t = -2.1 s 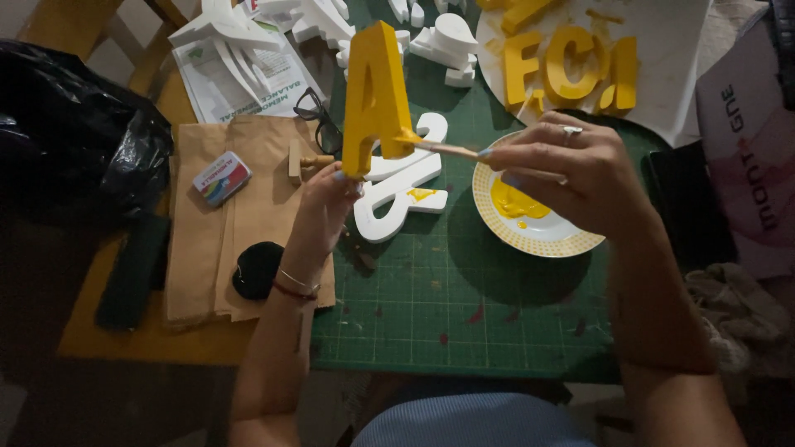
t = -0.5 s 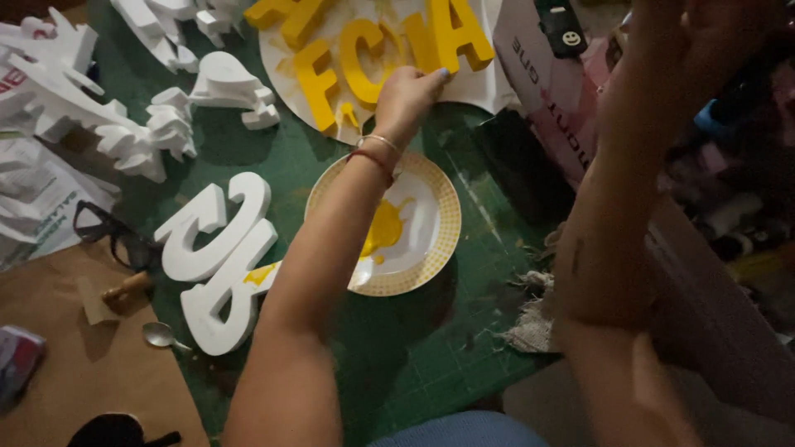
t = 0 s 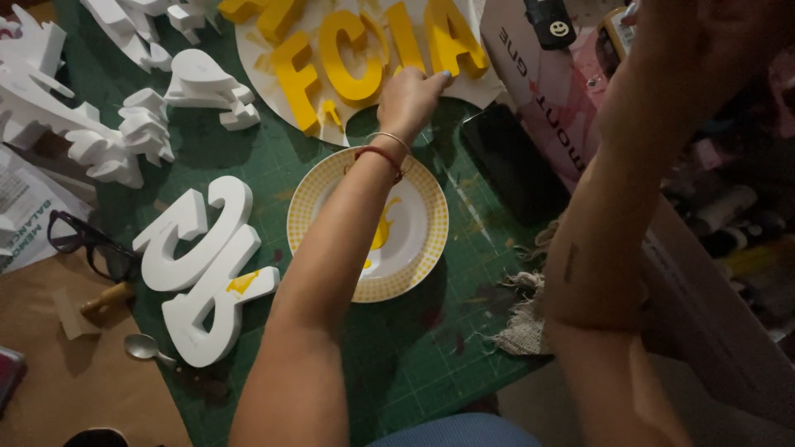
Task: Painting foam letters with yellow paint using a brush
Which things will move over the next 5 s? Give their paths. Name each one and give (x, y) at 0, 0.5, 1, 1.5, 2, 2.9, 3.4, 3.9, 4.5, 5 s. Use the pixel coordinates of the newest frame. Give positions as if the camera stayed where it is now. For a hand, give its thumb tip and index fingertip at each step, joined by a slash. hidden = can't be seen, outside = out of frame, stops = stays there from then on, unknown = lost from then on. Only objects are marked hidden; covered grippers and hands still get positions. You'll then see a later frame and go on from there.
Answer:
wooden-handled paintbrush: hidden hidden (486, 58) (478, 83) (477, 81) (457, 91) (511, 78) (476, 158) (447, 164) (413, 177)
white foam letter R: (219, 298) (219, 298) (219, 298) (219, 298) (219, 298) (219, 298) (219, 298) (219, 298) (253, 245) (223, 267)
left hand: (451, 74)/(428, 105) (450, 78)/(425, 86) (443, 92)/(436, 103) (466, 129)/(459, 108) (466, 132)/(462, 111) (438, 121)/(435, 90) (361, 100)/(353, 82) (211, 225)/(215, 195) (267, 298)/(214, 217) (248, 327)/(176, 247)

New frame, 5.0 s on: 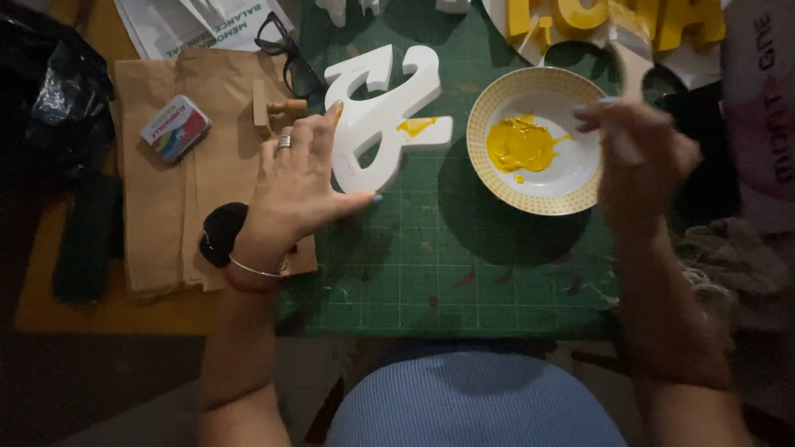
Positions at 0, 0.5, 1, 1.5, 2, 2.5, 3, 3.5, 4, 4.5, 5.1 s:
wooden-handled paintbrush: (634, 72) (488, 116) (575, 58) (535, 79) (522, 171) (522, 178) (522, 178) (522, 178) (522, 178) (521, 175) (542, 138)
white foam letter R: (385, 130) (416, 159) (436, 128) (444, 77) (445, 91) (454, 85) (459, 84) (464, 86) (466, 81) (448, 81) (449, 81)
left hand: (374, 199)/(340, 104) (395, 221)/(367, 129) (368, 170)/(348, 88) (434, 178)/(437, 151) (421, 174)/(421, 153) (421, 174)/(426, 156) (422, 174)/(429, 158) (424, 176)/(428, 154) (420, 169)/(428, 152) (410, 168)/(411, 147) (412, 171)/(412, 145)
right hand: (603, 117)/(598, 109) (480, 158)/(481, 163) (512, 153)/(537, 130) (503, 147)/(534, 98) (519, 206)/(513, 180) (626, 151)/(685, 112) (616, 145)/(691, 105) (622, 125)/(711, 83) (630, 125)/(654, 103) (511, 235)/(511, 197) (538, 141)/(542, 136)

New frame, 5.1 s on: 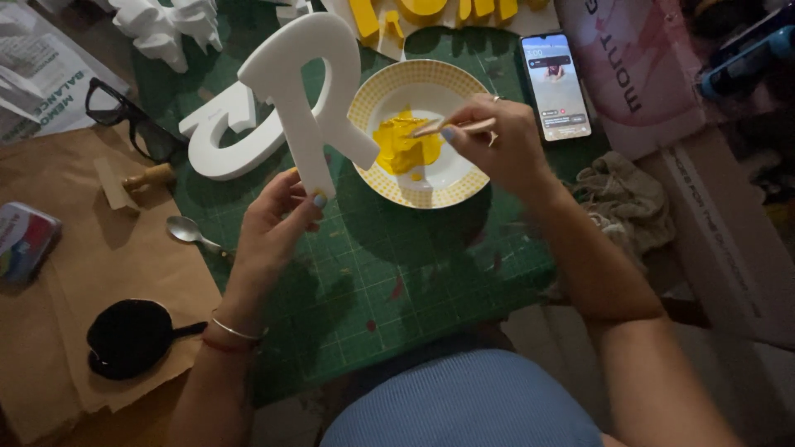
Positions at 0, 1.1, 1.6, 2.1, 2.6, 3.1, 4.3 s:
wooden-handled paintbrush: (445, 125) (446, 122) (517, 69) (483, 112) (497, 126) (488, 131) (504, 113)
white foam letter R: (311, 102) (336, 115) (356, 135) (373, 160) (403, 201) stops
left hand: (317, 196)/(313, 165) (319, 199)/(326, 175) (311, 198)/(330, 185) (343, 213)/(352, 198) (352, 226)/(367, 216) stops
right hand: (441, 130)/(444, 124) (468, 116)/(462, 115) (566, 54)/(563, 54) (547, 75)/(528, 88) (555, 61)/(528, 88) (541, 65)/(523, 89) (563, 53)/(542, 71)

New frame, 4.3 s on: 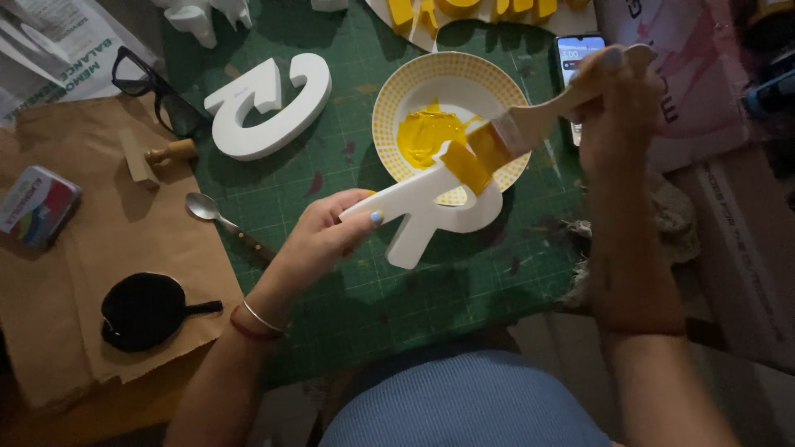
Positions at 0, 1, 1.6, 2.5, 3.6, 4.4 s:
wooden-handled paintbrush: (542, 118) (548, 112) (522, 142) (531, 125) (513, 133) (540, 127)
white foam letter R: (430, 199) (412, 164) (408, 157) (425, 183) (431, 187) (416, 158)
left hand: (377, 219)/(391, 211) (350, 193)/(369, 185) (349, 190)/(367, 179) (364, 208)/(384, 202) (382, 223)/(395, 204) (369, 211)/(382, 190)
right hand: (613, 61)/(585, 77) (618, 54)/(592, 76) (577, 78)/(558, 100) (605, 62)/(574, 84) (569, 86)/(557, 106) (609, 81)/(603, 97)

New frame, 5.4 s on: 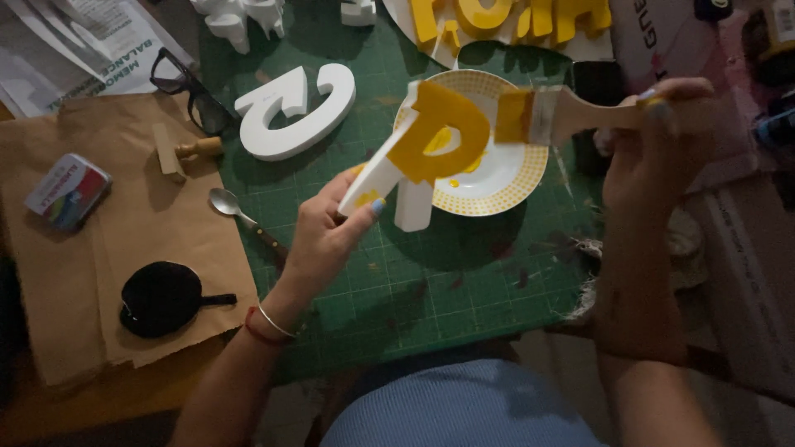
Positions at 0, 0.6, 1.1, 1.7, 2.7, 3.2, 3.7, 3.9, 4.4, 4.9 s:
wooden-handled paintbrush: (581, 115) (476, 152) (479, 148) (499, 138) (499, 154) (499, 159) (486, 167) (479, 170) (483, 172) (489, 176)
white foam letter R: (417, 149) (397, 143) (399, 143) (396, 139) (405, 146) (409, 146) (414, 157) (413, 157) (418, 158) (407, 143)
left hand: (378, 209)/(374, 166) (359, 196)/(352, 160) (356, 196)/(355, 158) (374, 202)/(351, 159) (372, 210)/(363, 158) (373, 209)/(364, 159) (386, 215)/(377, 164) (387, 216)/(380, 166) (385, 211)/(380, 165) (367, 204)/(361, 156)
right hand: (643, 90)/(653, 99) (505, 180)/(501, 176) (509, 173)/(505, 174) (530, 163)/(521, 163) (545, 169)/(536, 163) (531, 180)/(524, 173) (509, 182)/(502, 189) (498, 189)/(487, 198) (497, 192)/(485, 196) (516, 200)/(510, 196)

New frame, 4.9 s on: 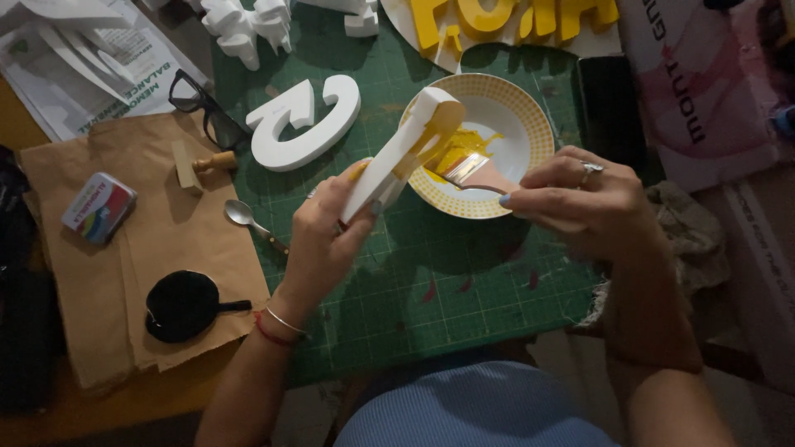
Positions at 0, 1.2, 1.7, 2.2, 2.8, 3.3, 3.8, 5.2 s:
wooden-handled paintbrush: (489, 179) (507, 166) (507, 166) (560, 147) (510, 176) (503, 169) (496, 173) (487, 170)
white foam letter R: (409, 149) (415, 150) (417, 151) (409, 129) (425, 145) (424, 139) (417, 132) (422, 149)
left hand: (371, 210)/(364, 164) (374, 209)/(371, 168) (374, 208)/(372, 165) (365, 197)/(362, 158) (365, 206)/(372, 172) (372, 207)/(377, 170) (372, 204)/(374, 168) (385, 208)/(382, 172)
right hand: (517, 202)/(510, 198) (546, 185)/(534, 176) (542, 182)/(534, 176) (599, 183)/(600, 165) (549, 196)/(552, 189) (530, 199)/(533, 189) (509, 218)/(511, 216) (503, 184)/(505, 193)

